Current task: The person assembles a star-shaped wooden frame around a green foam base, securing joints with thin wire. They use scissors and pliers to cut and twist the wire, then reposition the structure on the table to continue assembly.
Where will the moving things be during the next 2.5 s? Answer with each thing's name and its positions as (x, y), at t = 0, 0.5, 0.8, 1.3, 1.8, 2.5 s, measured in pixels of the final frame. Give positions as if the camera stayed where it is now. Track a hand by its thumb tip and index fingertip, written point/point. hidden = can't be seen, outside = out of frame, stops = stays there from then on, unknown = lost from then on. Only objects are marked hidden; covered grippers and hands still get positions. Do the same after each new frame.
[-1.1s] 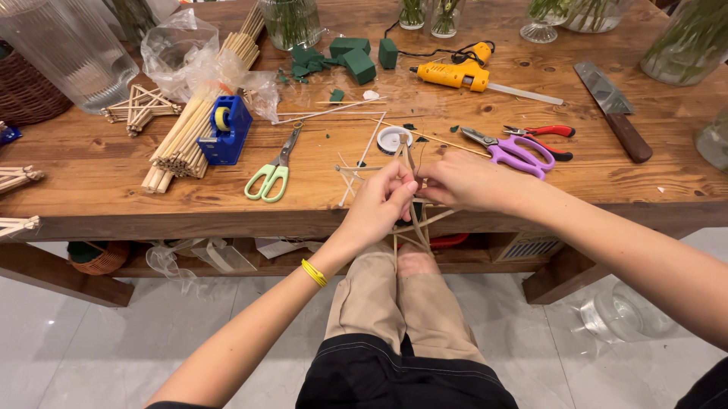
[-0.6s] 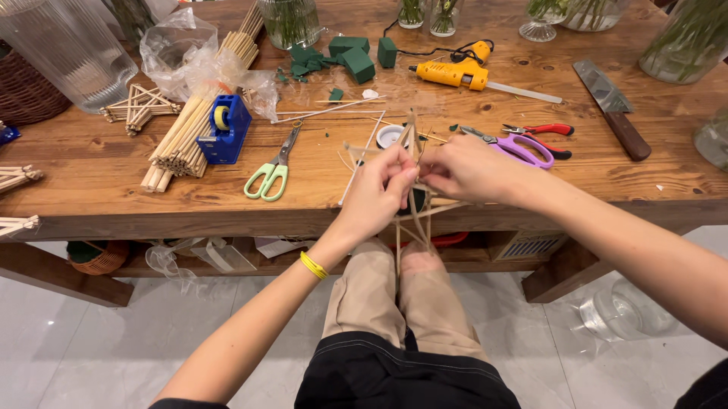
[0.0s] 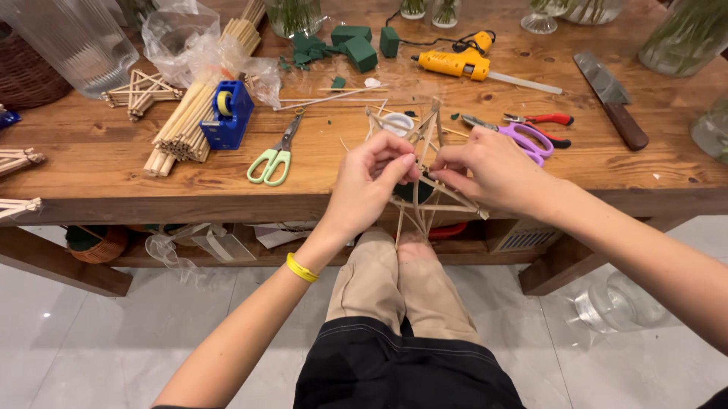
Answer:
wooden star frame with green foam base: (417, 184) (418, 179) (424, 173) (425, 176) (431, 176) (431, 172)
thin dark wire: (419, 166) (426, 140) (429, 141) (423, 121) (441, 147) (422, 126)
left hand: (413, 154)/(417, 151) (421, 140)/(429, 141) (421, 146)/(427, 151) (417, 135)/(424, 137) (443, 148)/(444, 147) (415, 114)/(421, 112)
right hand: (446, 175)/(447, 173) (442, 164)/(442, 166) (448, 151)/(449, 153) (452, 158)/(452, 163) (447, 167)/(441, 165) (448, 164)/(441, 164)

